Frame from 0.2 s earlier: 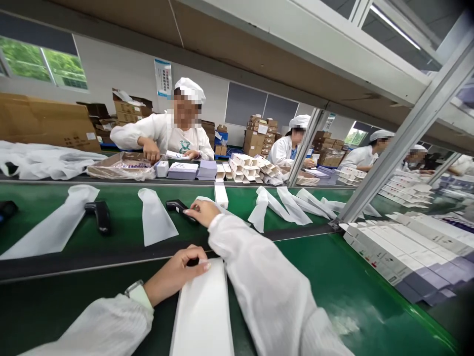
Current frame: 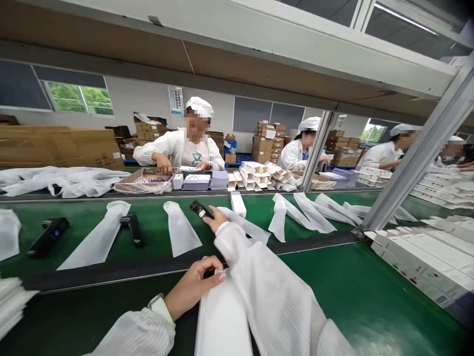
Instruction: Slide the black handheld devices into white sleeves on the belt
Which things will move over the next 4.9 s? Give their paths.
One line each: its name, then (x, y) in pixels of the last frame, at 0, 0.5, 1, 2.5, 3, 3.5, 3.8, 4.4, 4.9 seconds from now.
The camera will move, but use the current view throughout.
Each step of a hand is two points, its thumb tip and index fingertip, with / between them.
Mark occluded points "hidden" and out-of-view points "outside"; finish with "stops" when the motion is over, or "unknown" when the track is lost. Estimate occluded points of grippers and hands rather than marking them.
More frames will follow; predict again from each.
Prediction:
black handheld device: (202, 212) (237, 234) hidden hidden hidden hidden hidden hidden hidden
black handheld device: (133, 228) (133, 228) (133, 228) hidden (221, 227) hidden hidden hidden hidden
black handheld device: (49, 236) (49, 236) (49, 236) (49, 236) (49, 236) (49, 236) (49, 236) (49, 236) (184, 226)
white foam sleeve: (222, 314) (223, 306) (249, 222) (292, 223) stops
white foam sleeve: hidden hidden (223, 318) hidden hidden (210, 272) (242, 211) (236, 227) (236, 227)
white foam sleeve: hidden hidden hidden hidden hidden hidden (221, 309) (218, 327) (208, 324)
left hand: (226, 271)/(219, 278) (222, 251)/(221, 258) (219, 271)/(217, 259) unknown
right hand: (202, 218)/(206, 205) (233, 223)/(229, 216) (250, 188)/(244, 192) unknown

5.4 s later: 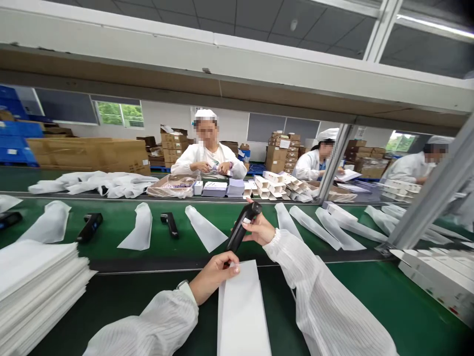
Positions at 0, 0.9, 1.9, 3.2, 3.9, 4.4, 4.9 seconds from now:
black handheld device: (90, 226) (90, 226) (90, 226) (90, 226) (90, 226) (90, 226) (219, 218)
white foam sleeve: (241, 310) hidden (339, 234) stops
white foam sleeve: hidden (243, 317) (236, 309) (279, 248) (286, 232) stops
white foam sleeve: hidden hidden hidden (251, 337) (251, 338) (249, 330) (244, 324)
left hand: (242, 267)/(236, 269) (243, 280)/(242, 275) (243, 264)/(237, 275) (241, 251)/(239, 238) (241, 272)/(240, 271) (245, 267)/(241, 283) (244, 272)/(241, 279)

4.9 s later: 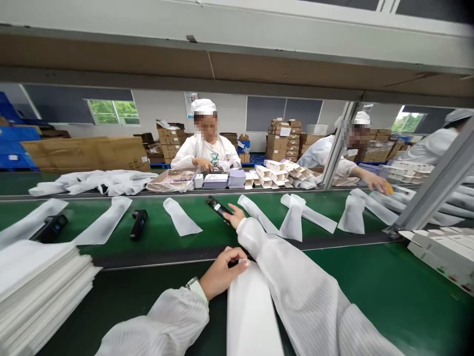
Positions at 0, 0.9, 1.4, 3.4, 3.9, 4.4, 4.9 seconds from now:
black handheld device: (220, 209) (291, 320) hidden hidden hidden hidden hidden
black handheld device: (139, 223) (139, 223) (139, 223) (233, 207) (298, 231) (271, 280) hidden
white foam sleeve: (252, 311) (275, 310) hidden (339, 219) stops
white foam sleeve: hidden hidden (252, 291) (252, 301) (283, 354) (260, 254) (259, 218)
left hand: (250, 261)/(246, 268) (259, 212)/(256, 212) (244, 269)/(240, 274) (254, 250)/(249, 259) (265, 238)/(264, 247) (245, 225)/(236, 207) (244, 266)/(243, 268)
right hand: (223, 212)/(226, 201) (270, 253)/(252, 234) unknown

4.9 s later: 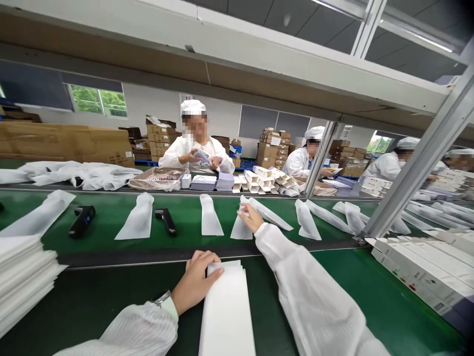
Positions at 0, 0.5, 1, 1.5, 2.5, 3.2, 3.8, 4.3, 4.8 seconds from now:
black handheld device: (166, 221) (166, 221) (187, 218) (234, 213) hidden hidden hidden hidden hidden
black handheld device: (82, 221) (82, 221) (82, 221) (82, 221) (82, 221) (82, 221) (82, 221) (82, 221) (207, 214)
white foam sleeve: (241, 222) (366, 218) stops
white foam sleeve: (227, 310) (226, 315) (221, 316) (226, 318) (236, 224) (269, 224) stops
white foam sleeve: hidden hidden hidden hidden hidden (236, 343) (236, 343) (228, 337) (222, 307)
left hand: (222, 268)/(221, 271) (227, 264)/(223, 264) (224, 257)/(212, 269) (224, 255)/(219, 263) (220, 280)/(230, 273) unknown
right hand: (236, 219)/(236, 212) (233, 264)/(237, 267) (190, 228)/(194, 218) (233, 216)/(239, 194) (238, 207)/(235, 204) (236, 247)/(235, 245) unknown

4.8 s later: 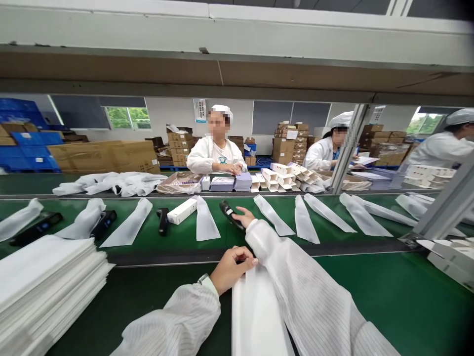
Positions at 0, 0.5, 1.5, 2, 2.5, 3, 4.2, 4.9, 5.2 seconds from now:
black handheld device: (232, 215) (278, 229) hidden hidden hidden hidden hidden hidden hidden
black handheld device: (163, 221) (163, 221) (163, 221) (163, 221) (163, 221) (231, 215) (279, 314) hidden hidden
white foam sleeve: (256, 312) (286, 344) (270, 220) (436, 224) stops
white foam sleeve: hidden hidden (254, 304) (258, 323) (262, 321) (264, 319) (299, 311) (413, 231) (413, 231)
left hand: (260, 261)/(255, 268) (262, 252)/(259, 257) (255, 277)/(251, 280) (250, 267)/(249, 269) (258, 267)/(254, 274) (257, 265)/(249, 277) (269, 210)/(269, 214) (252, 271)/(247, 277) (252, 267)/(247, 253)
right hand: (229, 217)/(233, 207) (266, 221)/(267, 206) (266, 210)/(271, 200) (257, 286)/(252, 270) (257, 273)/(260, 270) (232, 224)/(234, 219) (284, 245)/(263, 227) (274, 234)/(270, 223) (258, 271)/(256, 267)

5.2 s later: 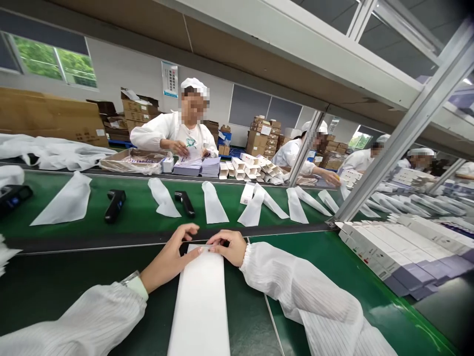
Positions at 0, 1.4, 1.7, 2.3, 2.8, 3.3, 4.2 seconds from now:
black handheld device: (185, 203) hidden (201, 248) hidden hidden hidden hidden
black handheld device: (115, 205) (115, 205) (115, 205) (115, 205) (115, 205) (210, 195) hidden
white foam sleeve: (200, 301) hidden (207, 237) (250, 204) stops
white foam sleeve: hidden hidden (200, 323) (202, 293) (199, 300) (202, 292) (211, 225)
right hand: (208, 248)/(207, 245) (224, 199)/(208, 209) (207, 216)/(209, 200) (211, 233)/(210, 224) (213, 240)/(214, 244) (206, 198)/(212, 189) (216, 206)/(217, 196)

